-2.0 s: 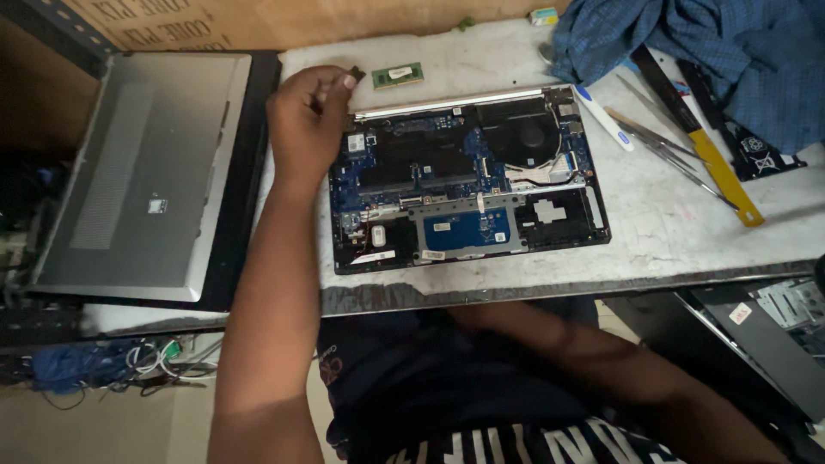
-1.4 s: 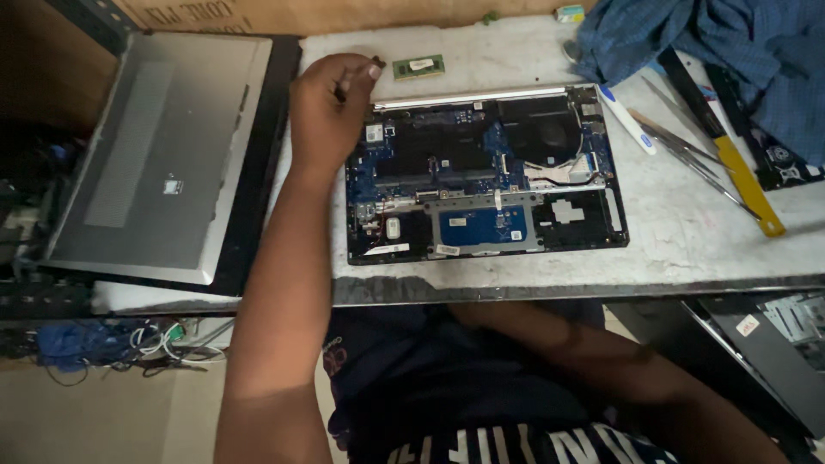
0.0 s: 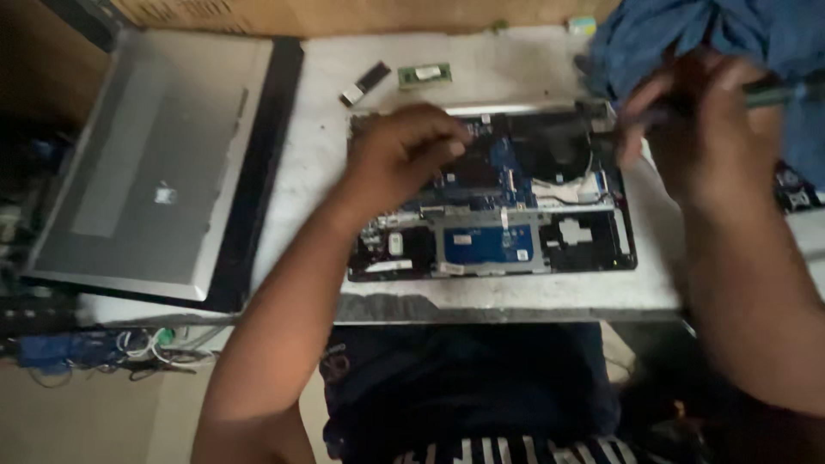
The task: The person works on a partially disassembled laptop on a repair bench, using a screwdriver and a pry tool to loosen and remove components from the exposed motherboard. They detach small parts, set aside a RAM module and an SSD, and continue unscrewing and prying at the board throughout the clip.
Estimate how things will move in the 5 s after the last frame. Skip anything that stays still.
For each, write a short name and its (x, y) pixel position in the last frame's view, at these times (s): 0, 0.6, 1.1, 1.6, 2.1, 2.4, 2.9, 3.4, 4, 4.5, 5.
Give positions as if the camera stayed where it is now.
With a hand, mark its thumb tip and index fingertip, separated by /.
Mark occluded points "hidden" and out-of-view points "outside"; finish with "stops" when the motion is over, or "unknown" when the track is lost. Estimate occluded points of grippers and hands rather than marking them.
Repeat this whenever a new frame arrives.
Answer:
green and black screwdriver: (722, 103) (592, 150) (588, 161) (586, 168) (579, 167) (585, 152) (577, 134) (571, 130) (572, 126) (693, 110) (671, 118)
left hand: (458, 148)/(463, 136) (462, 166)/(466, 136) (464, 170)/(465, 148) (465, 172)/(463, 158) (466, 168)/(463, 155) (475, 178)/(480, 159) (475, 195)/(487, 175) (482, 199)/(494, 179) (483, 187)/(498, 173) (458, 155)/(467, 137) (459, 157)/(464, 141)
right hand: (726, 85)/(653, 116) (556, 168)/(555, 149) (548, 177)/(548, 156) (543, 181)/(545, 160) (541, 181)/(542, 159) (538, 172)/(541, 149) (539, 159)/(606, 82) (554, 148)/(646, 55) (558, 142)/(640, 60) (672, 131)/(791, 54) (656, 135)/(757, 54)

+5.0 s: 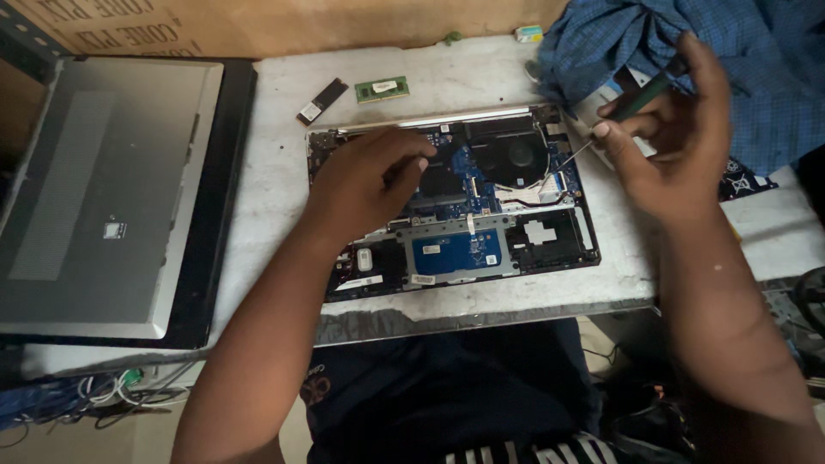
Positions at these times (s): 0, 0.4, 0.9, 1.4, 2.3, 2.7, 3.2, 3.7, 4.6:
green and black screwdriver: (619, 116) (615, 114) (615, 112) (610, 116) (598, 113) (598, 119) (586, 126) (583, 129) (596, 113)
left hand: (423, 168)/(426, 151) (425, 168)/(429, 153) (427, 170)/(431, 155) (427, 172)/(431, 158) (425, 173)/(428, 157) (426, 174)/(430, 158) (506, 423)/(471, 429) outside (373, 113)/(362, 104)
right hand: (608, 133)/(688, 53) (601, 131)/(678, 53) (605, 132)/(679, 53) (610, 128)/(666, 60) (613, 116)/(642, 61) (613, 118)/(645, 63) (600, 125)/(633, 80) (596, 124)/(633, 75) (600, 114)/(640, 65)

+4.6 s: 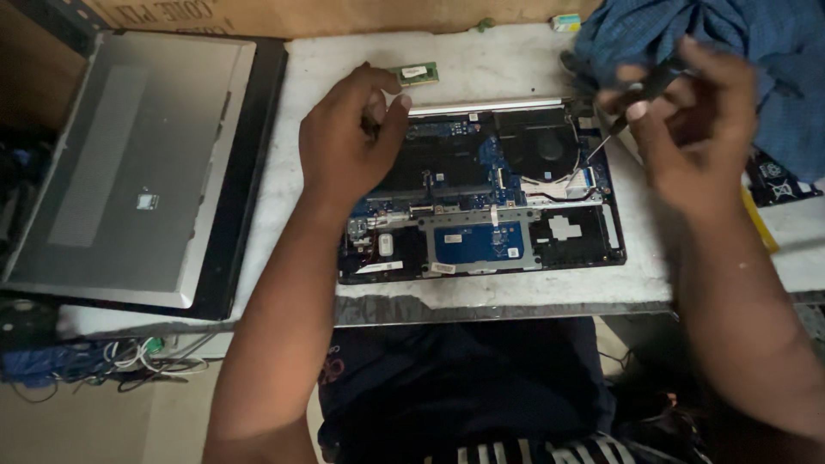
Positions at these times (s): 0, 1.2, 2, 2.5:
green and black screwdriver: (632, 108) (668, 111) (690, 106) (683, 109)
left hand: (401, 99)/(391, 88) (305, 122)/(293, 118) (306, 133)/(295, 133) (329, 105)/(324, 111)
right hand: (636, 109)/(685, 59) (665, 132)/(743, 80) (686, 122)/(770, 69) (686, 113)/(753, 69)

